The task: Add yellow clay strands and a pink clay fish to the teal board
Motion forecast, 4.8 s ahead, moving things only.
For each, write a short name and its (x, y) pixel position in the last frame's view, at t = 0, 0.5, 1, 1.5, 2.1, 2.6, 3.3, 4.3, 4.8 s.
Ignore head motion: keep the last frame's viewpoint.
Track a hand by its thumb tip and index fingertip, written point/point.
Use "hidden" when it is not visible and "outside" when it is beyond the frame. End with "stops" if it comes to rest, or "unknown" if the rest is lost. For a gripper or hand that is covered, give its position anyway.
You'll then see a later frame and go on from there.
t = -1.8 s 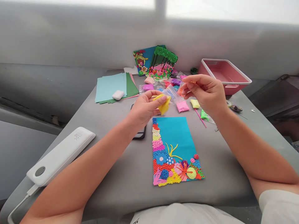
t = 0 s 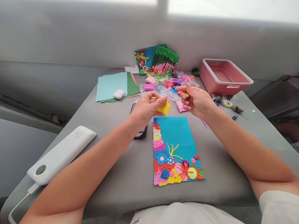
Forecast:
clear bag of yellow clay: (164, 107) (168, 105) (167, 108) (169, 108) (168, 110) (161, 98) (167, 95) stops
small lump of yellow clay: (187, 95) (187, 98) (187, 98) (186, 99) (183, 102) (178, 101) (172, 99) hidden hidden
left hand: (171, 97)/(160, 99) (173, 104)/(166, 96) (169, 97)/(164, 99) (171, 99)/(166, 101) (167, 101)/(166, 103) (156, 98)/(149, 91) (175, 100)/(173, 103) (168, 97)/(166, 99) (166, 97)/(165, 100)
right hand: (181, 81)/(176, 90) (171, 99)/(176, 101) (172, 99)/(174, 103) (173, 97)/(175, 101) (171, 102)/(172, 103) (179, 92)/(180, 95) (172, 102)/(169, 100) unknown

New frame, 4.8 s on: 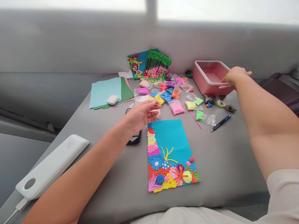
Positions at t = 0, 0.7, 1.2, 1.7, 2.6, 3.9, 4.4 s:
small lump of yellow clay: hidden (212, 72) (172, 109) (175, 116) (172, 115) (169, 109) (171, 111)
left hand: (158, 102)/(157, 104) (166, 107)/(166, 109) (175, 108)/(174, 111) (178, 118)/(171, 120) (174, 115)/(174, 116) (170, 104)/(170, 112) (169, 103)/(175, 114)
right hand: (224, 57)/(231, 71) (214, 71)/(216, 69) (172, 112)/(164, 107) (175, 115)/(170, 119) (171, 117)/(167, 117) (178, 107)/(170, 111) (170, 113)/(167, 110)

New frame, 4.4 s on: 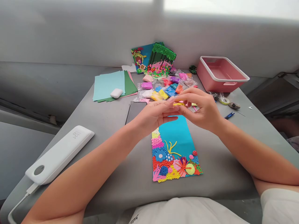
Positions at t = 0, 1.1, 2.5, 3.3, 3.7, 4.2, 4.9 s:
small lump of yellow clay: (178, 105) (179, 105) (176, 104) (176, 104) (167, 106) (162, 126) hidden
pink sculpting tool: (200, 116) (200, 116) (200, 116) (200, 116) (200, 116) (197, 113) (190, 113)
left hand: (177, 95)/(181, 107) (180, 103)/(182, 109) (177, 99)/(179, 106) (176, 98)/(181, 106) (170, 94)/(172, 108) (167, 121)/(165, 124) (176, 131)/(172, 128)
right hand: (177, 106)/(174, 103) (174, 107)/(176, 103) (175, 107)/(172, 104) (181, 102)/(176, 104) (194, 91)/(188, 85) (203, 119)/(201, 118) (191, 114)/(187, 119)

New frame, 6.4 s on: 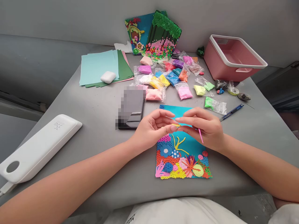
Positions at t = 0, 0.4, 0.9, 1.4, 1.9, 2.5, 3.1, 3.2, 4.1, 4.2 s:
small lump of yellow clay: (177, 126) (177, 126) hidden hidden hidden (162, 137) (161, 136) (161, 137) hidden hidden
pink sculpting tool: (200, 135) (203, 133) (206, 127) (207, 124) (203, 136) (199, 143) (218, 140) (216, 143) stops
left hand: (179, 128)/(173, 118) (179, 128)/(176, 121) (177, 123)/(174, 120) (185, 124)/(174, 123) (185, 138)/(175, 141) (182, 137)/(181, 139) (182, 135)/(181, 139) (183, 136)/(182, 139) (178, 129)/(176, 140) (175, 125)/(176, 136)
right hand: (181, 127)/(177, 125) (181, 126)/(180, 126) (186, 121)/(183, 122) (187, 121)/(186, 124) (179, 133)/(178, 133) (176, 136)/(171, 136) (207, 140)/(191, 143) (201, 142)/(188, 146) (197, 143)/(189, 148) (196, 144)/(189, 150)

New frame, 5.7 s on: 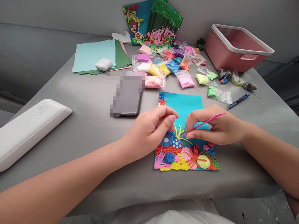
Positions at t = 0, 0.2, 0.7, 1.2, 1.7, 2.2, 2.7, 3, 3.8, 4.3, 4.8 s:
small lump of yellow clay: hidden hidden hidden (179, 121) (179, 121) (180, 119) (180, 120) (177, 117) (173, 118) (176, 121) (178, 118)
pink sculpting tool: (205, 123) (202, 124) (211, 117) (212, 123) (214, 123) (218, 117) (216, 121) (220, 122) (220, 126) (218, 135) (228, 115)
left hand: (176, 117)/(176, 121) (177, 118)/(177, 121) (177, 117)/(178, 115) (185, 123)/(176, 105) (186, 121)/(177, 107) (186, 122)/(183, 116) (187, 125)/(184, 116) (182, 116)/(184, 113) (185, 123)/(179, 112) (188, 127)/(181, 106) (185, 119)/(181, 114)
right hand: (187, 138)/(190, 137) (186, 138)/(190, 138) (199, 122)/(192, 132) (182, 123)/(179, 123) (182, 123)/(177, 121) (190, 111)/(185, 115) (182, 122)/(184, 121) (193, 112)/(192, 119) (186, 120)/(183, 122) (187, 123)/(180, 128) (195, 109)/(187, 110)

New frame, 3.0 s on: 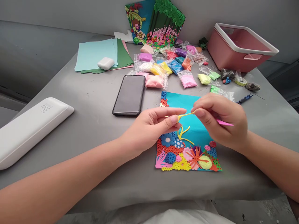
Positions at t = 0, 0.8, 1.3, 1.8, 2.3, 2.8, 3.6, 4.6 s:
pink sculpting tool: (223, 123) (223, 127) (221, 136) (232, 116) (222, 131) (236, 112) (227, 124) (241, 131)
left hand: (185, 116)/(186, 113) (187, 123)/(181, 111) (191, 127)/(183, 106) (187, 119)/(183, 114) (190, 128)/(182, 111) (181, 108)/(183, 113) (187, 124)/(182, 118) (189, 124)/(180, 113)
right hand: (196, 112)/(195, 119) (188, 120)/(185, 122) (189, 124)/(182, 128) (198, 109)/(189, 110) (186, 125)/(182, 127) (202, 105)/(193, 108) (188, 120)/(186, 123) (218, 125)/(187, 117)

